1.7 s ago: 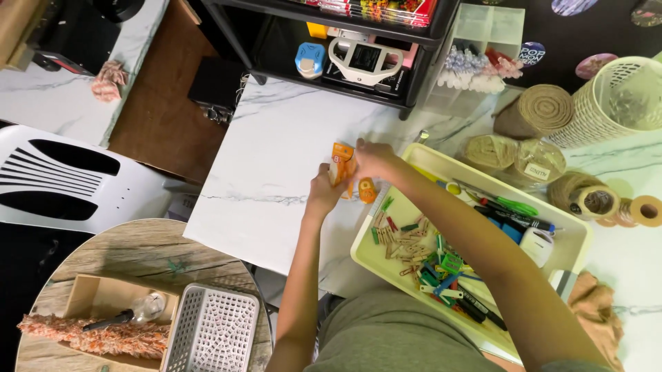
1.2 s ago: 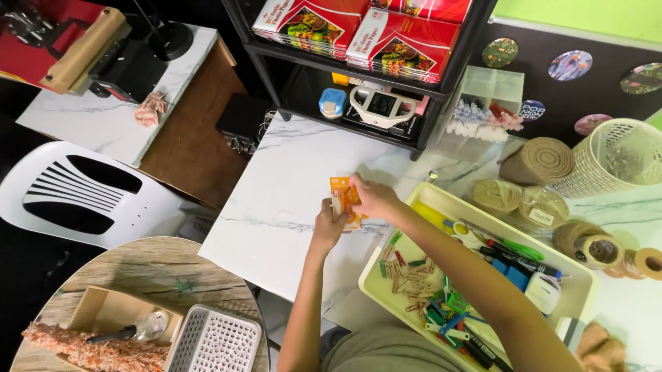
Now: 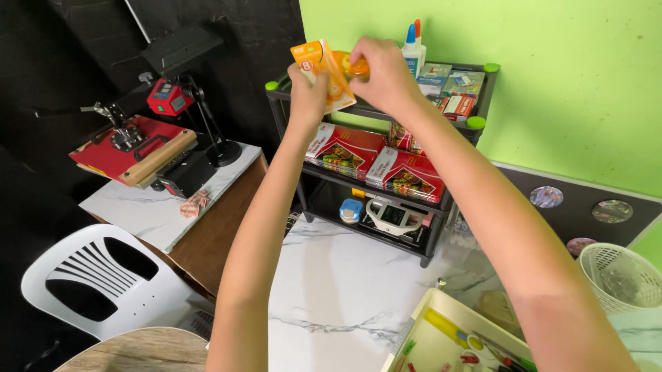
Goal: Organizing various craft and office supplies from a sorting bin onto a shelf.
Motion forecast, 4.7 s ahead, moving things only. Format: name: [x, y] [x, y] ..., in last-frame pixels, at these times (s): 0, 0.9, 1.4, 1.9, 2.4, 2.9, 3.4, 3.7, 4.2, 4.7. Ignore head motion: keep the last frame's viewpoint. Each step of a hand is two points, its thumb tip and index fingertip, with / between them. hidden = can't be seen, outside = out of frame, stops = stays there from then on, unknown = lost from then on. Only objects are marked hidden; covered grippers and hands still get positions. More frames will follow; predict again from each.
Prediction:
orange carded packet: [324, 75] [368, 95] [374, 96] [378, 105] stops
small orange correction tape: [353, 65] [377, 71] [377, 84] [381, 89] [389, 93] hidden hidden hidden hidden hidden
small clear bottle with silver cap: [440, 284] [440, 284] [440, 284] [440, 284] [440, 284] [440, 284] [457, 293] [466, 298] outside outside
left hand: [326, 72]/[316, 61] [351, 100]/[356, 103] [366, 99]/[353, 101] [368, 100]/[360, 98] [382, 103]/[381, 91] [468, 287]/[480, 268] [466, 307]/[477, 297] [468, 302]/[473, 293] [502, 354]/[510, 342] [492, 361]/[498, 359]
right hand: [355, 80]/[357, 61] [382, 81]/[387, 64] [387, 90]/[386, 75] [394, 94]/[386, 86] [407, 87]/[394, 84] [500, 283]/[492, 264] outside outside outside outside

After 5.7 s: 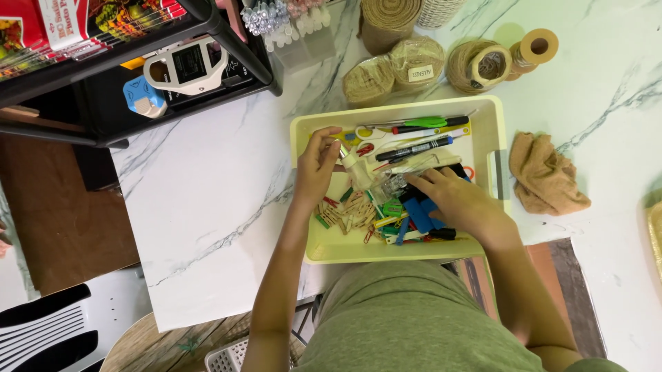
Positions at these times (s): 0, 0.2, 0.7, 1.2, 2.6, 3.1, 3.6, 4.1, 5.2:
small clear bottle with silver cap: [356, 168] [355, 169] [353, 170] [326, 166] outside outside outside outside outside
left hand: [337, 143]/[340, 131] [335, 144]/[339, 131] [342, 158]/[336, 135] [336, 165]/[325, 146] outside outside outside outside unknown
right hand: [434, 218]/[407, 176] [437, 203]/[422, 172] [435, 173]/[431, 155] [342, 189]/[336, 153] outside outside outside outside outside

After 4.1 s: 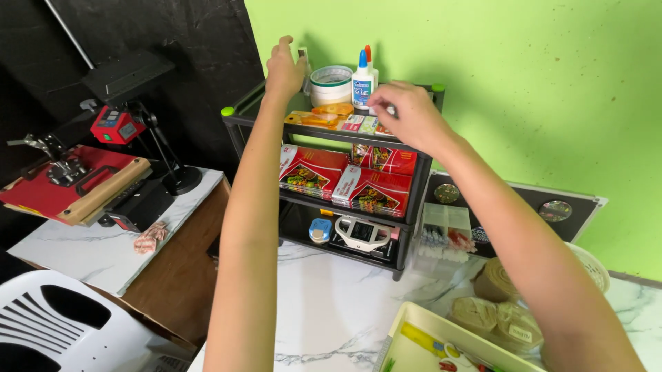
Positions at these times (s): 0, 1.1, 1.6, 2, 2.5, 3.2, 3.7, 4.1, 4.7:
small clear bottle with silver cap: [304, 68] [365, 81] [369, 87] hidden hidden hidden hidden hidden hidden
yellow utility knife: [421, 338] [421, 338] [421, 338] [421, 338] [421, 338] [421, 338] [421, 338] [423, 345] outside
left hand: [305, 60]/[292, 37] [368, 78]/[362, 51] [373, 86]/[365, 56] [446, 217]/[451, 196] outside outside outside/[437, 367] outside/[438, 354] outside/[430, 358]
right hand: [376, 108]/[370, 104] [388, 90]/[384, 86] [400, 103]/[395, 97] [464, 187]/[466, 178] outside outside outside outside outside

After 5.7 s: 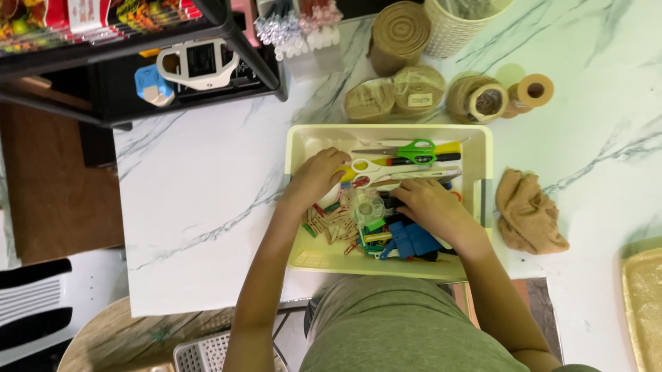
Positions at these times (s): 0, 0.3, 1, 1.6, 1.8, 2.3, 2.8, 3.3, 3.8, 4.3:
left hand: [343, 174]/[348, 161] [349, 182]/[354, 166] [366, 200]/[369, 181] [369, 201]/[375, 182] [380, 206]/[388, 182] [400, 212]/[410, 187] [513, 231]/[531, 223] outside outside outside
right hand: [402, 213]/[397, 199] [418, 205]/[411, 180] [423, 205]/[418, 181] [414, 212]/[413, 191] [410, 217]/[410, 193] [438, 229]/[443, 201] [531, 268]/[555, 241] outside outside outside

